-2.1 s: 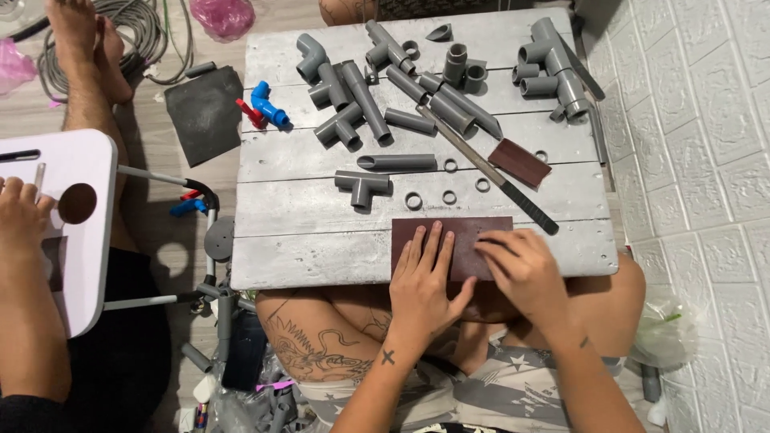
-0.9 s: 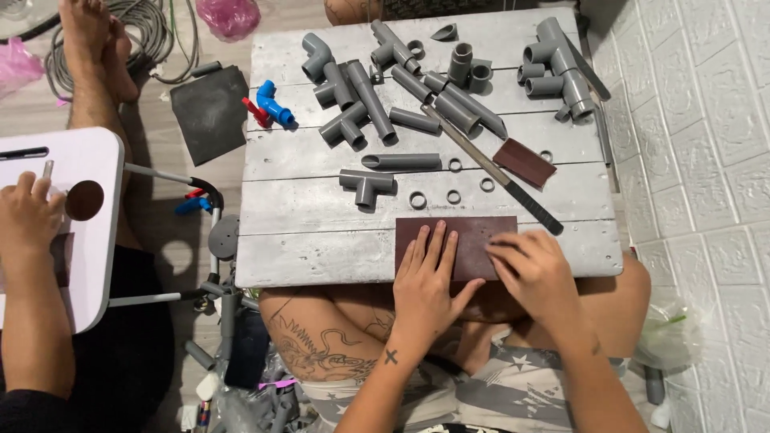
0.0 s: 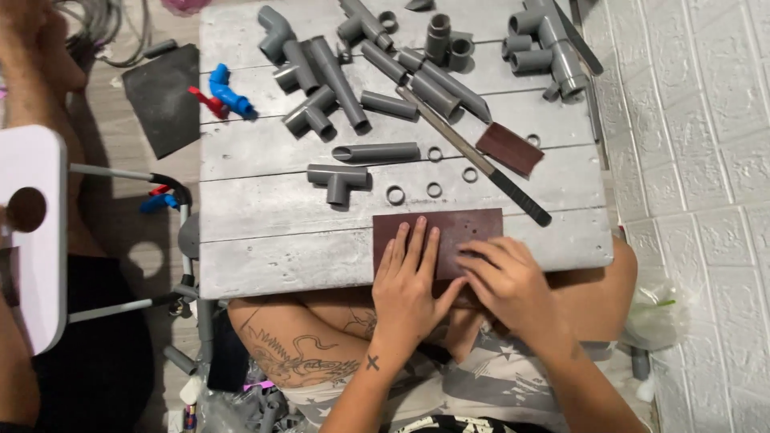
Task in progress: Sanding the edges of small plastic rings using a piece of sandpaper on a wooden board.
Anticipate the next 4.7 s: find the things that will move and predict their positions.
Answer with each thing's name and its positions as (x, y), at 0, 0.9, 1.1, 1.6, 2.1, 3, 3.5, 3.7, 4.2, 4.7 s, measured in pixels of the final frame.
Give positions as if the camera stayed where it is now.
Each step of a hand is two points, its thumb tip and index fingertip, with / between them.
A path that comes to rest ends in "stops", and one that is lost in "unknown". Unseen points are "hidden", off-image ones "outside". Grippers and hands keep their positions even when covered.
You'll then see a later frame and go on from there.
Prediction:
small grey plastic ring: (466, 259) (466, 249) (465, 250) (464, 261) (466, 259) (457, 249) (453, 255) (469, 259) (465, 255) (498, 344)
small grey plastic ring: (434, 190) (434, 190) (434, 190) (434, 190) (434, 190) (434, 190) (434, 190) (434, 190) (434, 190) (431, 207)
left hand: (465, 276)/(436, 229) (467, 276)/(436, 231) (466, 278)/(436, 233) (461, 285)/(430, 237) (459, 285)/(427, 240) (460, 280)/(430, 236) (458, 281)/(430, 234) (460, 281)/(428, 235) (457, 281)/(425, 235) (429, 225)/(423, 197)
right hand: (463, 266)/(456, 262) (468, 259)/(462, 256) (467, 260)/(461, 258) (464, 271)/(462, 259) (470, 274)/(463, 261) (459, 260)/(453, 255) (457, 267)/(447, 262) (471, 270)/(464, 265) (463, 276)/(470, 268) (506, 363)/(518, 354)

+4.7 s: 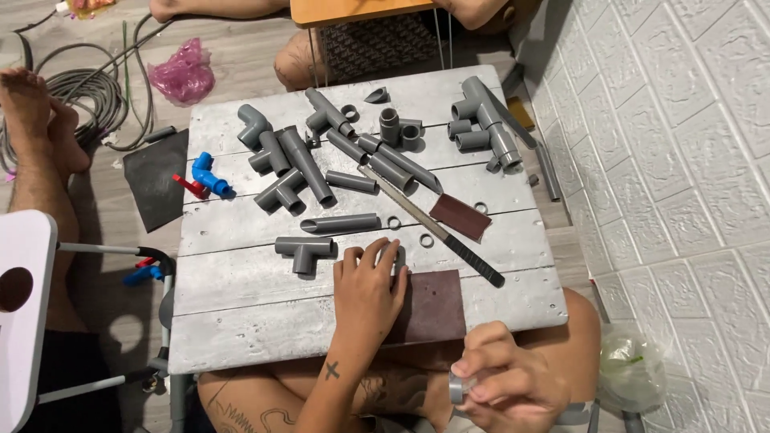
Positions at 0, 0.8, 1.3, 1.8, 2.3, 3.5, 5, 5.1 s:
small grey plastic ring: (457, 388) (395, 161) (397, 174) (401, 181) (405, 184) (446, 301) (429, 293) (435, 299)
small grey plastic ring: (398, 253) (373, 164) (377, 172) (383, 179) (377, 178) (406, 235) stops
left hand: (401, 267)/(394, 241) (376, 176)/(380, 159) (388, 190)/(379, 172) (393, 198)/(388, 174) (387, 188)/(389, 169) (422, 311)/(409, 275) stops
right hand: (465, 408)/(475, 398) (395, 156)/(393, 153) (391, 172)/(391, 156) (393, 179)/(395, 154) (400, 184)/(402, 177) (450, 309)/(438, 304) (434, 294)/(421, 293) (439, 299)/(426, 300)

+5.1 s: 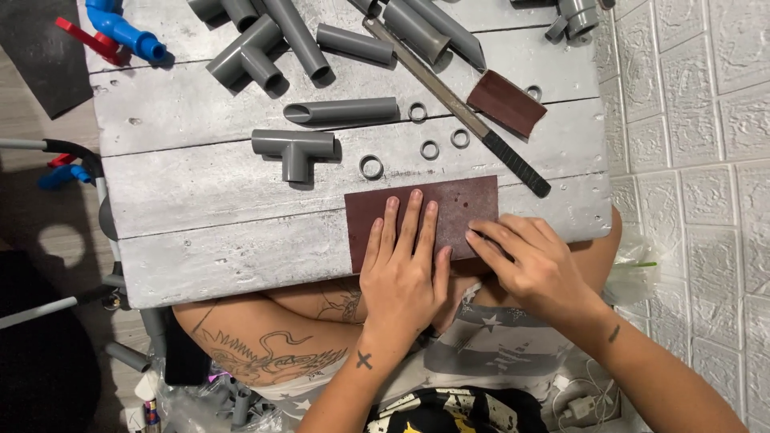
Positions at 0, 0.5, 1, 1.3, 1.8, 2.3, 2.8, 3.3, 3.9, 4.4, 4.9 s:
small grey plastic ring: (475, 232) (458, 216) (483, 212) (477, 207) (481, 213) (484, 219) (466, 257) (491, 263) (462, 220) (448, 212) (471, 200)
right hand: (481, 233)/(462, 233) (463, 220)/(443, 216) (492, 220)/(473, 211) (487, 220)/(468, 207) (466, 226)/(442, 216) (500, 233)/(476, 219) (465, 272)/(475, 266) (487, 281)/(492, 268) (465, 239)/(466, 226) (451, 226)/(440, 218) (471, 218)/(464, 207)

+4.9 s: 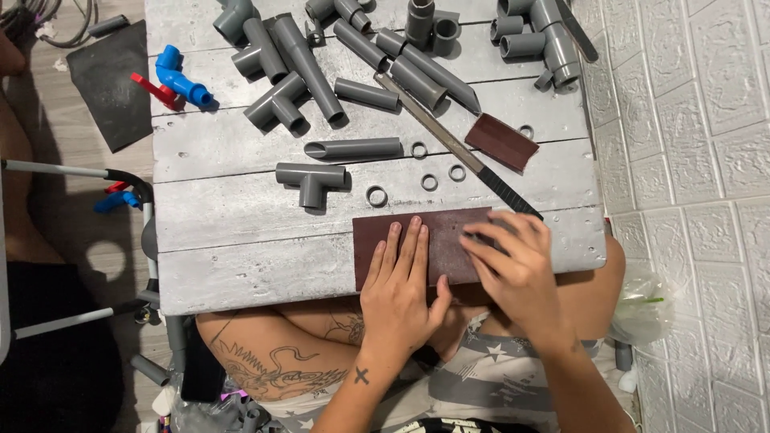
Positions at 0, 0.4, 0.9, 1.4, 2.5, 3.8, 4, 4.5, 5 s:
small grey plastic ring: (469, 236) (470, 237) (452, 256) (470, 306) (463, 274) (460, 256) (470, 247) (470, 246) (451, 253)
small grey plastic ring: (430, 182) (430, 182) (430, 182) (427, 187) (438, 274) (431, 247) (434, 197) (439, 190) (439, 190)
left hand: (441, 278)/(421, 227) (441, 278)/(418, 227) (440, 280)/(420, 224) (418, 210)/(426, 182) (428, 287)/(436, 253) (429, 256)/(431, 247) (433, 204)/(432, 196) (441, 263)/(431, 230) (442, 267)/(425, 225)
right hand: (470, 252)/(462, 241) (476, 257)/(464, 244) (457, 274)/(446, 264) (470, 330)/(481, 318) (457, 286)/(465, 247) (467, 264)/(461, 257) (472, 260)/(463, 254) (470, 257)/(466, 249) (450, 265)/(446, 258)

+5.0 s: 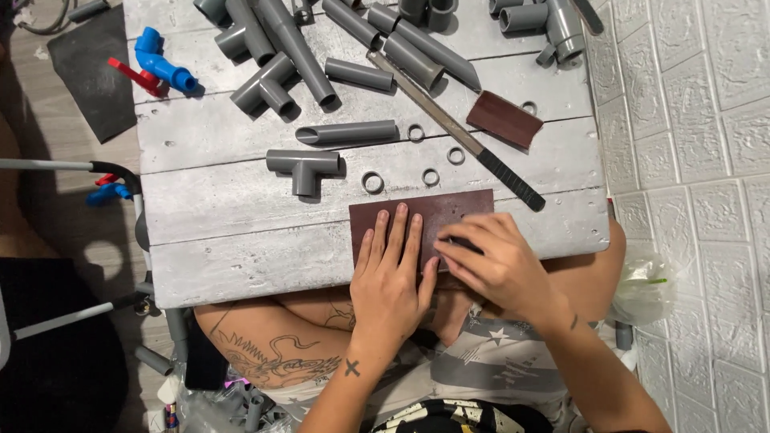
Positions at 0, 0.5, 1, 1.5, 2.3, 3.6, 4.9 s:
small grey plastic ring: (444, 242) (451, 220) (473, 237) (449, 243) (443, 228) (466, 231) (443, 216)
right hand: (443, 254)/(439, 248) (448, 232)/(444, 224) (471, 245)/(467, 228) (445, 258)/(439, 250) (442, 240)/(434, 235) (464, 243)/(460, 239) (440, 223)/(432, 219)

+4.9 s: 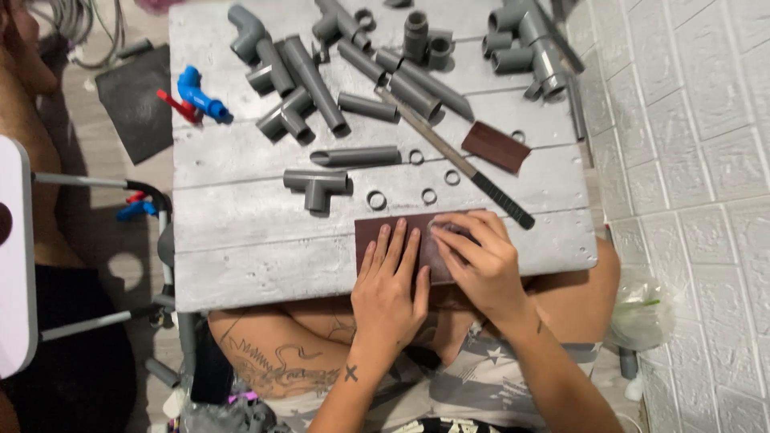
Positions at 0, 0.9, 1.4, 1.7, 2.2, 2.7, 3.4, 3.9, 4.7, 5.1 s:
small grey plastic ring: (439, 227) (508, 292) (477, 272) (471, 275) (471, 275) (475, 285) (470, 291) (469, 275) (467, 247) (461, 241)
small grey plastic ring: (430, 196) (447, 240) (460, 272) (453, 276) (450, 275) (432, 185) stops
left hand: (425, 265)/(416, 230) (423, 209)/(428, 195) (452, 288)/(458, 244) (446, 290)/(451, 249) (444, 289)/(451, 252) (437, 209)/(446, 193) (463, 280)/(466, 275) (437, 265)/(444, 256) (441, 254)/(433, 222) (442, 255)/(433, 222)
right hand: (437, 233)/(429, 230) (517, 303)/(513, 289) (475, 282)/(483, 264) (472, 284)/(477, 264) (471, 285)/(480, 263) (470, 283)/(478, 277) (471, 285)/(474, 287) (475, 282)/(472, 283) (469, 255)/(461, 252) (462, 248)/(452, 245)

